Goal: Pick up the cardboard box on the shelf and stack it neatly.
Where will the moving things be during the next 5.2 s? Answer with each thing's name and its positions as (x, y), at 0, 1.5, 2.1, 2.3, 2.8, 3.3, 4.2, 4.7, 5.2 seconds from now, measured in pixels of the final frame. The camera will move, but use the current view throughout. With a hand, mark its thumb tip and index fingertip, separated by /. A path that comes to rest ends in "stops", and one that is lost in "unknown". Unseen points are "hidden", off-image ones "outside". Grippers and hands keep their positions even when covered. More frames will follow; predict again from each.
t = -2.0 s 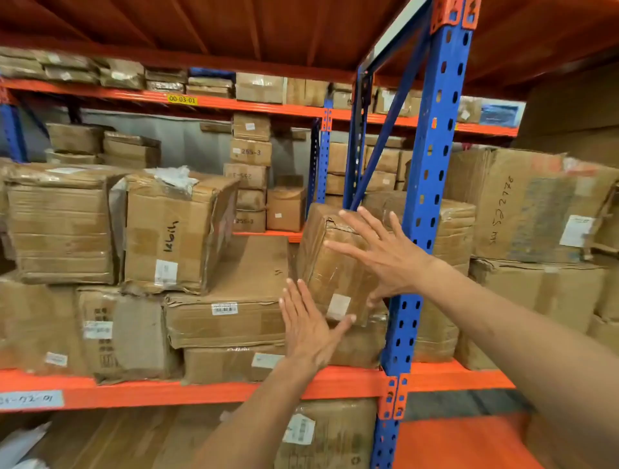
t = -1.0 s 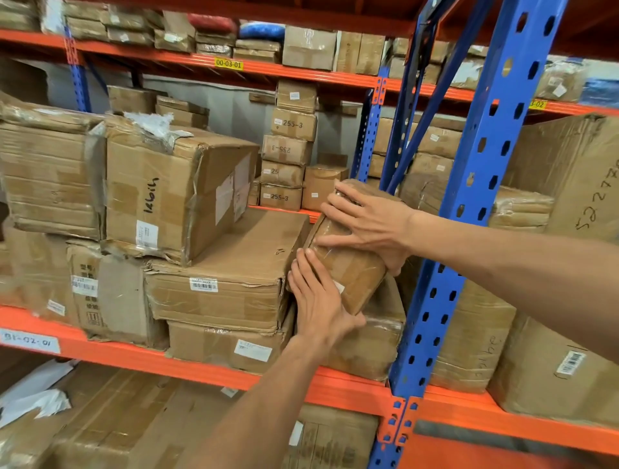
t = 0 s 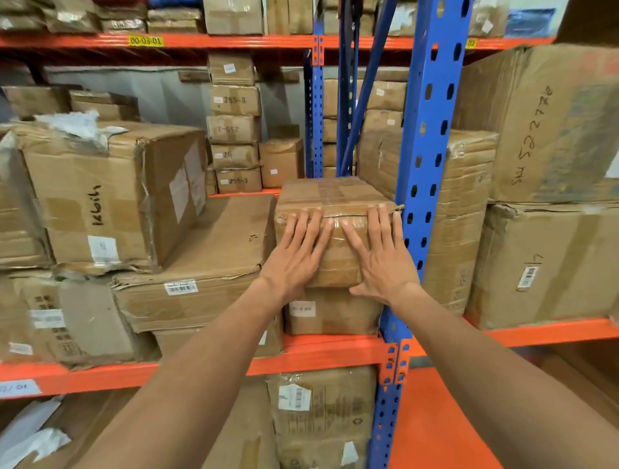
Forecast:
taped cardboard box with white label: (334, 234) (320, 247) stops
cardboard box marked 'lebih': (114, 193) (141, 206) (168, 201) (187, 191) (276, 153) (350, 170) (347, 173) (352, 164) (352, 164)
left hand: (303, 279)/(321, 216) (160, 236)/(26, 193) (161, 253)/(44, 217) (159, 252)/(68, 175) (219, 197)/(195, 92) (297, 177)/(308, 113) (305, 215)/(318, 122) (237, 227)/(194, 149) (32, 243)/outside
right hand: (343, 289)/(353, 214) (115, 190)/(4, 172) (154, 202)/(30, 171) (159, 196)/(73, 136) (266, 186)/(248, 83) (348, 216)/(359, 122) (349, 218)/(360, 125) (296, 183)/(305, 109) (44, 217)/outside

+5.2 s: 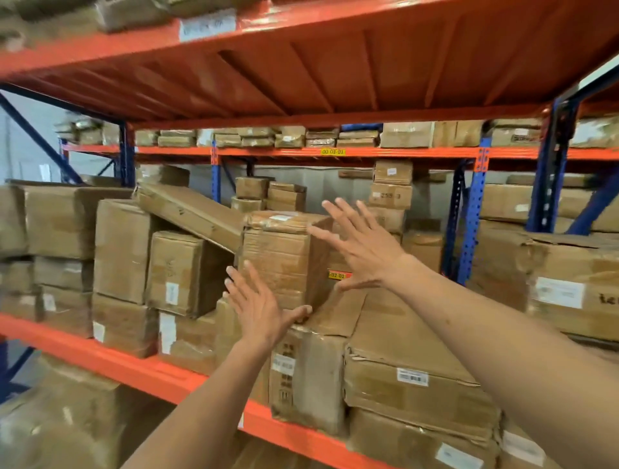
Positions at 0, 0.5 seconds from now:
left hand: (312, 304)/(243, 263) (312, 300)/(230, 276)
right hand: (335, 289)/(311, 223) (302, 262)/(234, 249)

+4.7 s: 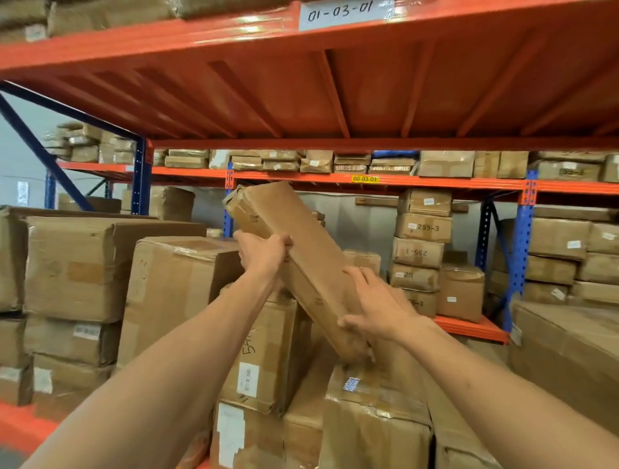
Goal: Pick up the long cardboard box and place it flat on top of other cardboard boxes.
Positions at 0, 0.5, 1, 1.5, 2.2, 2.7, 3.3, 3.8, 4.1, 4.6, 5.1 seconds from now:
long flat cardboard box: (300, 266) (378, 276) (401, 285) (456, 292) (475, 289) (427, 297) (558, 254) outside outside outside outside
left hand: (294, 234)/(254, 231) (365, 286)/(359, 231) (359, 309)/(356, 257) (426, 318)/(416, 267) (544, 225)/(493, 225) (395, 246)/(379, 257) (618, 215)/(599, 236) outside outside outside (402, 351)/(345, 290)
right hand: (337, 318)/(343, 266) (437, 256)/(437, 177) (462, 289)/(462, 246) (542, 314)/(551, 270) outside (598, 374)/(578, 303) outside outside outside outside (523, 350)/(502, 291)

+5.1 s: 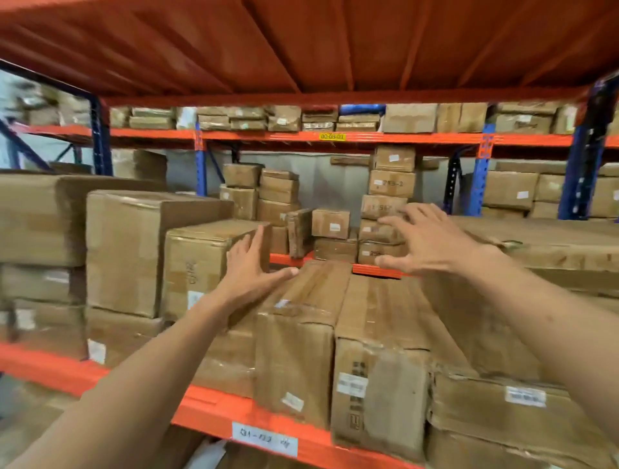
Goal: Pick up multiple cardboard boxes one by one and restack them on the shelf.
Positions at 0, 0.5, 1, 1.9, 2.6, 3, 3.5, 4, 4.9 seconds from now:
cardboard box marked '5422': (208, 271) (208, 271) (201, 268) (274, 223) (396, 289) (403, 293) (389, 293) (236, 263) (236, 263)
cardboard box marked '3503': (137, 250) (137, 250) (137, 250) (137, 250) (137, 250) (137, 250) (137, 250) (137, 250) (150, 254)
left hand: (297, 267)/(261, 225) (209, 308)/(147, 283) (225, 308)/(151, 284) (265, 267)/(265, 195) (365, 344)/(390, 259) (364, 348)/(389, 261) (367, 337)/(380, 253) (190, 275)/(132, 231) (143, 258)/(82, 226)
right hand: (375, 256)/(380, 218) (225, 279)/(174, 239) (224, 262)/(158, 266) (298, 262)/(285, 187) (413, 357)/(422, 265) (413, 359)/(421, 268) (394, 343)/(414, 264) (219, 280)/(229, 224) (130, 232)/(143, 195)

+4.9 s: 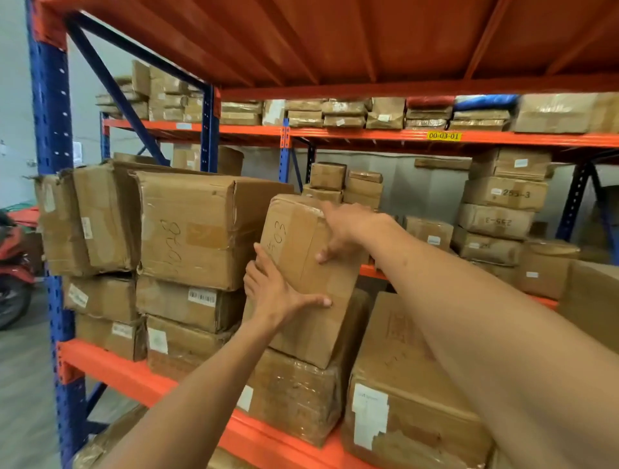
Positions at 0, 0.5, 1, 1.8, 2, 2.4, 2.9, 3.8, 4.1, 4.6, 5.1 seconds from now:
cardboard box marked '3503': (305, 278) (368, 290) (404, 321) (410, 329) (409, 329) (411, 327) (396, 308) stops
cardboard box marked '1028': (196, 229) (196, 229) (196, 229) (196, 229) (196, 229) (196, 229) (196, 229) (190, 231) (198, 231) (225, 223) (280, 270)
left hand: (333, 296)/(252, 244) (388, 324)/(368, 238) (425, 349)/(437, 280) (407, 337)/(395, 274) (401, 337)/(396, 274) (394, 338)/(375, 273) (287, 344)/(275, 276) (179, 289)/(132, 220) (183, 276)/(135, 218) (191, 261)/(178, 196) (236, 241)/(262, 211)
right hand: (318, 260)/(324, 208) (413, 298)/(447, 270) (458, 346)/(510, 265) (426, 303)/(466, 293) (410, 315)/(440, 281) (418, 323)/(448, 291) (362, 321)/(379, 263) (183, 245)/(171, 172) (189, 249)/(189, 171) (209, 247)/(256, 186) (243, 285)/(318, 274)

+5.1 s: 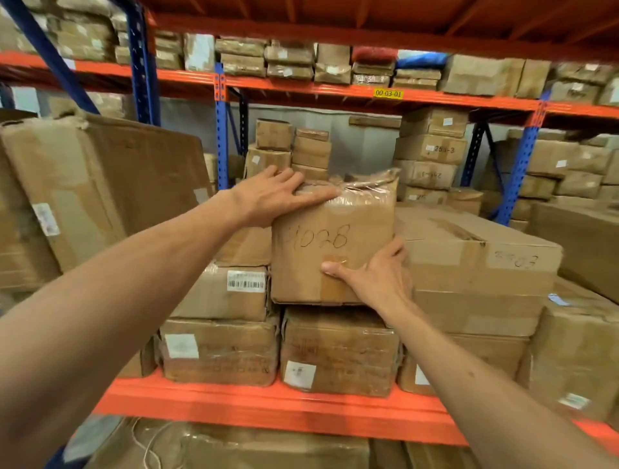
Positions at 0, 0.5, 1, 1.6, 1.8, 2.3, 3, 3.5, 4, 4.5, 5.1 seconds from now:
cardboard box marked '1028': (334, 242) (334, 255) (328, 258) (339, 265) (344, 266) (318, 256) stops
worn cardboard box with small barcode sticker: (106, 189) (106, 189) (106, 189) (106, 189) (106, 189) (106, 189) (107, 197) (195, 223) (200, 218) (179, 215) (151, 224)
left hand: (282, 215)/(334, 178) (328, 239)/(314, 178) (326, 244)/(313, 207) (331, 251)/(315, 203) (309, 274)/(304, 203) (144, 227)/(20, 206) (147, 242)/(50, 178) (174, 273)/(199, 194) (179, 274)/(205, 195) (164, 257)/(155, 185) (46, 249)/outside
right hand: (321, 264)/(390, 240) (355, 267)/(374, 169) (351, 274)/(374, 233) (367, 278)/(375, 223) (369, 271)/(367, 208) (181, 201)/(169, 126) (125, 170)/(31, 136) (213, 270)/(224, 196) (214, 268)/(229, 197) (199, 253)/(220, 190) (32, 208)/outside

